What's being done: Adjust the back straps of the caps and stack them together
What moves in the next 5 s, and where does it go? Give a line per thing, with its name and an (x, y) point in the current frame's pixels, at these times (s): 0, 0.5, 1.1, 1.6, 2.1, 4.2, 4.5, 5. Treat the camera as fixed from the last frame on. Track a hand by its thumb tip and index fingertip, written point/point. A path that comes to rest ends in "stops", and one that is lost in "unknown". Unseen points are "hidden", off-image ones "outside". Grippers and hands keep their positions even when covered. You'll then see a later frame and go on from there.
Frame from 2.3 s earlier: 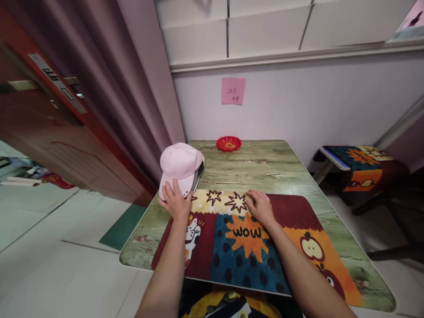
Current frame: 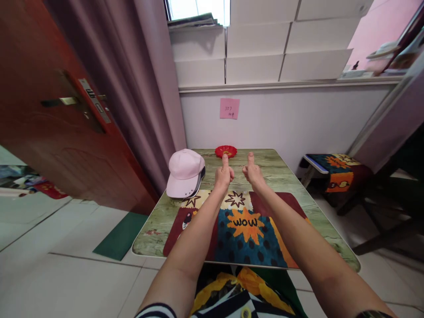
pink baseball cap: (185, 172) (185, 172) (188, 171) (187, 170) (212, 162) (230, 187) (230, 177) (231, 173)
left hand: (224, 155)/(233, 177) (215, 176)/(214, 186) (193, 164)/(178, 156) (181, 161)/(177, 161) (205, 151)/(201, 153) (216, 163)/(221, 168) (216, 156)/(215, 158) (219, 168)/(223, 166)

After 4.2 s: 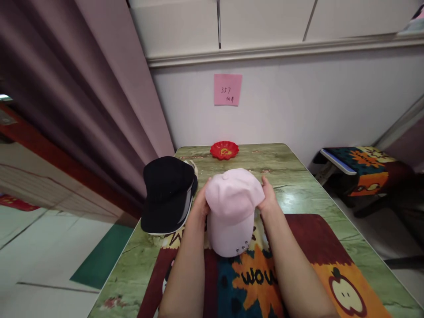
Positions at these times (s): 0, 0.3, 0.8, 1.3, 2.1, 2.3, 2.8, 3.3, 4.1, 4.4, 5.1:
pink baseball cap: (233, 208) (236, 199) (235, 188) (241, 191) (238, 193) (232, 194) (235, 193) (237, 194) stops
left hand: (212, 177)/(220, 182) (211, 172)/(210, 174) (217, 187)/(223, 184) (239, 192)/(237, 194) (229, 185)/(234, 186) (226, 188)/(229, 189) (229, 187)/(233, 188) (239, 187)/(234, 187) (240, 186)/(240, 181) (238, 183)/(237, 179) (241, 185)/(240, 180)
right hand: (262, 168)/(244, 176) (262, 175)/(257, 170) (254, 188)/(250, 181) (257, 173)/(250, 178) (246, 178)/(245, 187) (238, 185)/(238, 192) (241, 181)/(238, 183) (237, 183)/(237, 185) (239, 180)/(239, 185) (242, 178)/(239, 183) (241, 178)/(242, 185)

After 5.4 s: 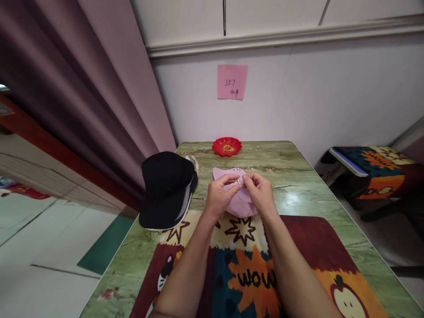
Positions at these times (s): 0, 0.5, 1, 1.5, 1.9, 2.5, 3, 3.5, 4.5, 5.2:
left hand: (242, 185)/(241, 179) (240, 185)/(241, 180) (239, 186)/(241, 180) (240, 187)/(240, 181) (240, 188)/(240, 183) (239, 187)/(239, 182) (239, 185)/(241, 183) (239, 183)/(234, 186) (237, 182)/(233, 186) (225, 182)/(222, 183)
right hand: (243, 176)/(243, 183) (239, 179)/(242, 187) (240, 180)/(241, 188) (240, 179)/(242, 187) (240, 181)/(241, 188) (240, 184)/(239, 184) (240, 183)/(240, 185) (238, 183)/(237, 185) (236, 185)/(233, 182) (238, 189)/(233, 184)

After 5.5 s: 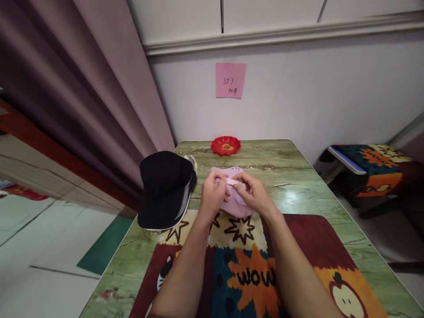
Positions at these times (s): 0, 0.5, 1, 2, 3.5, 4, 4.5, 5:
left hand: (228, 180)/(225, 181) (242, 189)/(233, 182) (245, 188)/(236, 186) (239, 187)/(238, 183) (241, 184)/(243, 182) stops
right hand: (236, 186)/(231, 183) (239, 178)/(240, 182) (239, 180)/(240, 178) (238, 178)/(241, 183) (242, 181)/(243, 183) (242, 179)/(244, 181) stops

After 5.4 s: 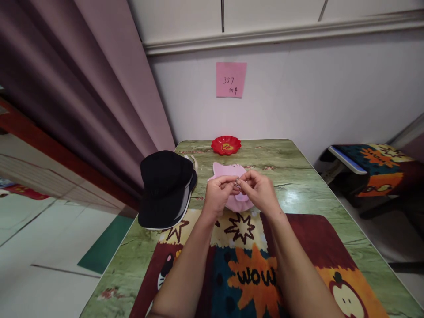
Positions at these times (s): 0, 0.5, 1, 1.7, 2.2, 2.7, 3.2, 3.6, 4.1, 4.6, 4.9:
left hand: (240, 183)/(239, 180) (238, 184)/(234, 177) (231, 186)/(227, 172) (227, 183)/(220, 174) (221, 183)/(216, 172) (234, 178)/(230, 182) (232, 175)/(228, 180) (237, 182)/(232, 183) (236, 180)/(231, 184) stops
right hand: (237, 182)/(240, 184) (236, 183)/(238, 183) (235, 186)/(230, 182) (233, 186)/(231, 181) (234, 186)/(234, 183) (232, 186)/(231, 181) (237, 183)/(235, 187) (240, 181)/(240, 188) (234, 185)/(230, 179) stops

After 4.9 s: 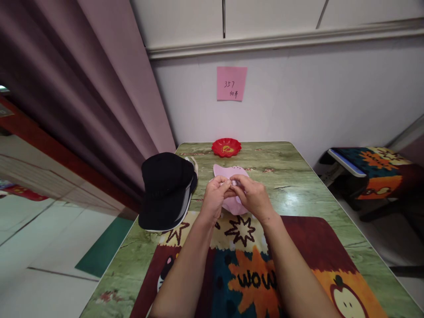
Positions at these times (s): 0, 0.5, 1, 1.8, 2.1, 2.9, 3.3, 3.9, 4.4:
left hand: (235, 180)/(229, 185) (234, 182)/(230, 187) (232, 183)/(228, 188) (234, 186)/(225, 189) stops
right hand: (234, 185)/(230, 181) (234, 185)/(232, 178) (234, 188)/(234, 185) (236, 189)/(233, 185) (236, 193)/(233, 188) (234, 191)/(231, 186) (234, 190)/(232, 188) (236, 187)/(238, 192) (238, 186)/(239, 190)

